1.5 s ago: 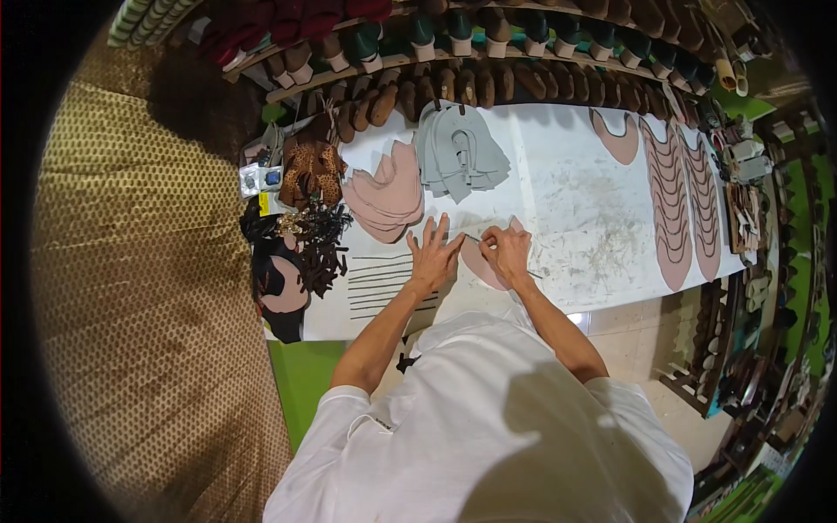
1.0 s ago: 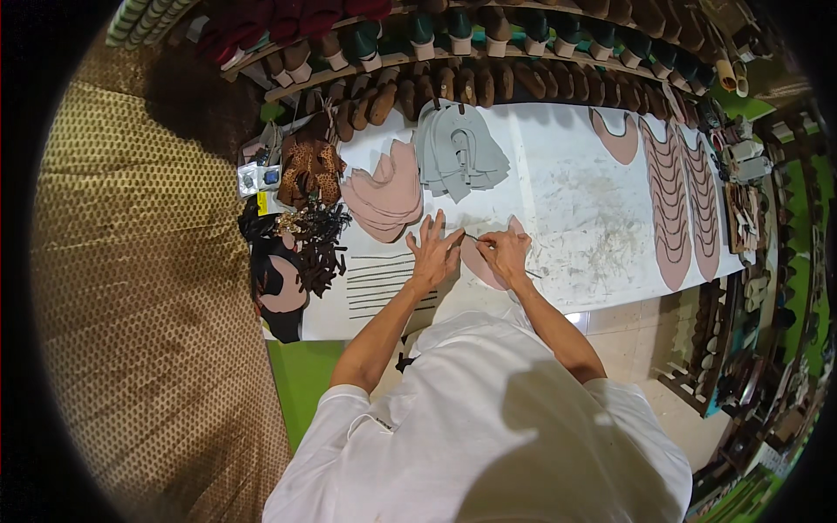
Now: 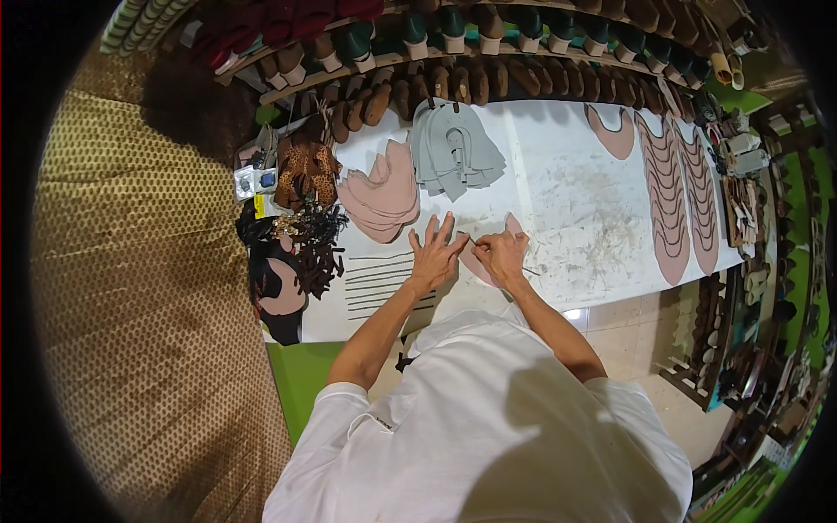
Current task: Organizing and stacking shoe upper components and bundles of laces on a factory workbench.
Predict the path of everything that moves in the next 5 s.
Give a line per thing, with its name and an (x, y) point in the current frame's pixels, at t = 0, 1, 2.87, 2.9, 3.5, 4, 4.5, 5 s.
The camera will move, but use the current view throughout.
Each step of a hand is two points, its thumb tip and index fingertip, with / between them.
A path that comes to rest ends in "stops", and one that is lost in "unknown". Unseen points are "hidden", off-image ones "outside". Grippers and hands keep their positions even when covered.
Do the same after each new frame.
pink U-shaped shoe upper: (475, 264) (476, 266) (478, 267) (478, 267) (485, 271) stops
left hand: (450, 256)/(469, 236) (454, 258)/(470, 235) (462, 260)/(478, 245) (462, 260)/(478, 245) (471, 265)/(480, 249) (473, 267)/(481, 249) stops
right hand: (473, 249)/(478, 247) (476, 248)/(481, 248) (483, 255)/(488, 253) (483, 255)/(488, 253) (488, 262)/(490, 257) (495, 263)/(497, 261) (495, 260)/(498, 259) (495, 257)/(499, 253)

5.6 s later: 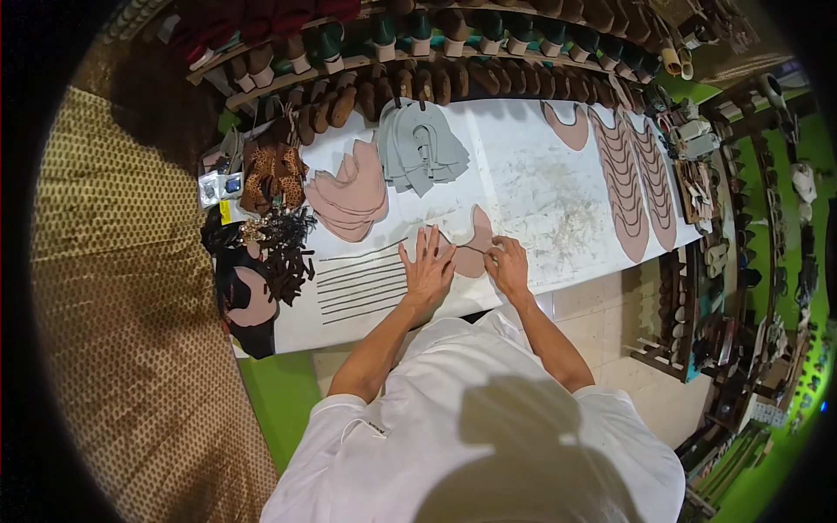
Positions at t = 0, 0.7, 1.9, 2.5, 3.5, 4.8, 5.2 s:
right hand: (486, 259)/(488, 255) (486, 240)/(493, 236) (495, 241)/(496, 237) (493, 233)/(492, 227) (490, 226)/(488, 221) (483, 220)/(482, 215) (483, 219)/(482, 215)

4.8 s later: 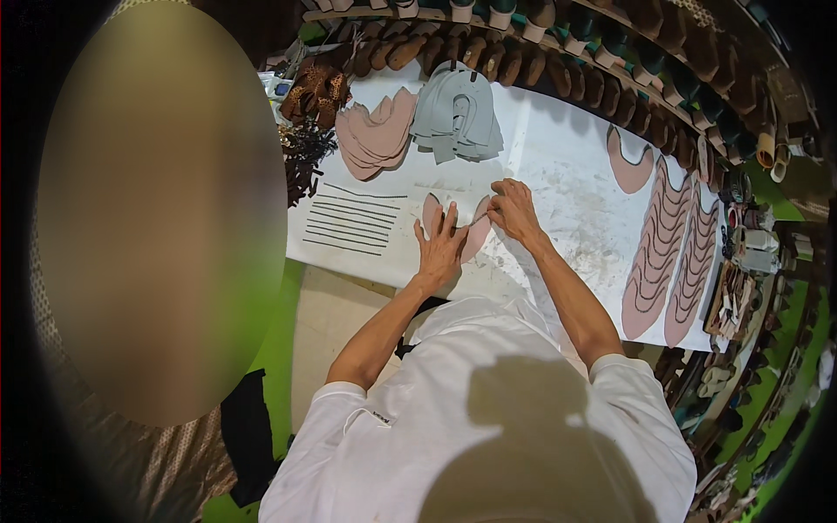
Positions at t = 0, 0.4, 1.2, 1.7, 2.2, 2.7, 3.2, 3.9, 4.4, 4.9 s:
thin black trim strip: (466, 226) (465, 227) (465, 227) (466, 226) (465, 225) (471, 216) (475, 210) stops
left hand: (458, 247)/(468, 227) (457, 249)/(469, 229) (459, 245)/(472, 225) (457, 251)/(471, 227) (459, 249)/(474, 219) (461, 242)/(475, 217) (464, 235)/(475, 217) (466, 234)/(475, 215) (466, 231)/(477, 212) (469, 228)/(480, 209)

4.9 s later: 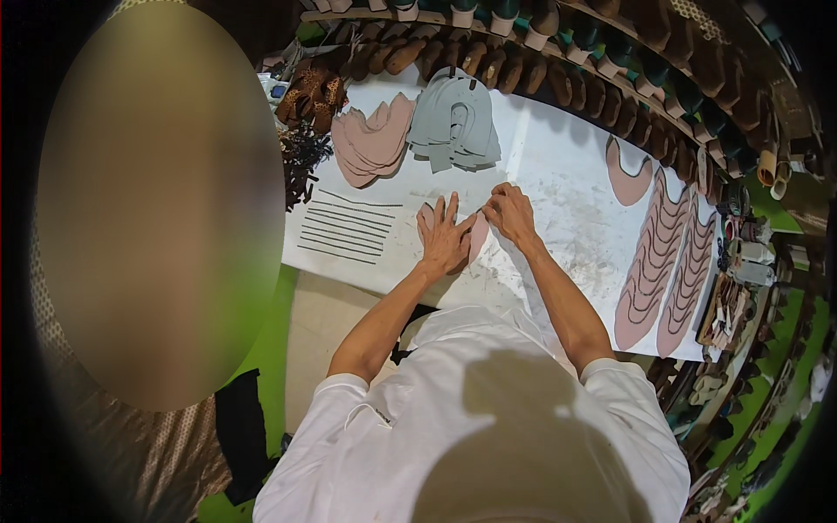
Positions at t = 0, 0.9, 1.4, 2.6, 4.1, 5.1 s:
pink U-shaped shoe upper: (475, 243) (469, 252) (468, 255) (452, 254) (521, 308) (602, 225)
thin black trim strip: (475, 216) (463, 235) (460, 237) (453, 237) (526, 294) (606, 214)
left hand: (465, 237)/(476, 219) (458, 258)/(462, 238) (460, 257)/(465, 236) (449, 258)/(440, 231) (499, 287)/(494, 281) (582, 201)/(573, 197)
right hand: (486, 209)/(491, 207) (483, 227)/(481, 222) (476, 240)/(472, 234) (468, 251)/(463, 238) (558, 301)/(560, 299) (636, 222)/(636, 221)

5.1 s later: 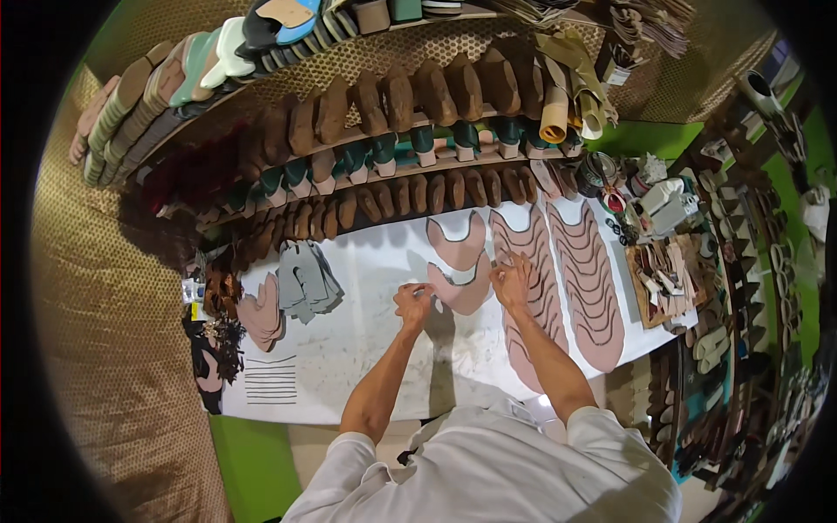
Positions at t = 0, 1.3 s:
pink U-shaped shoe upper: (462, 295) (460, 272)
thin black trim strip: (460, 285) (458, 260)
left hand: (432, 287)/(427, 288) (431, 258)/(423, 258)
right hand: (491, 273)/(494, 272) (486, 251)/(489, 248)

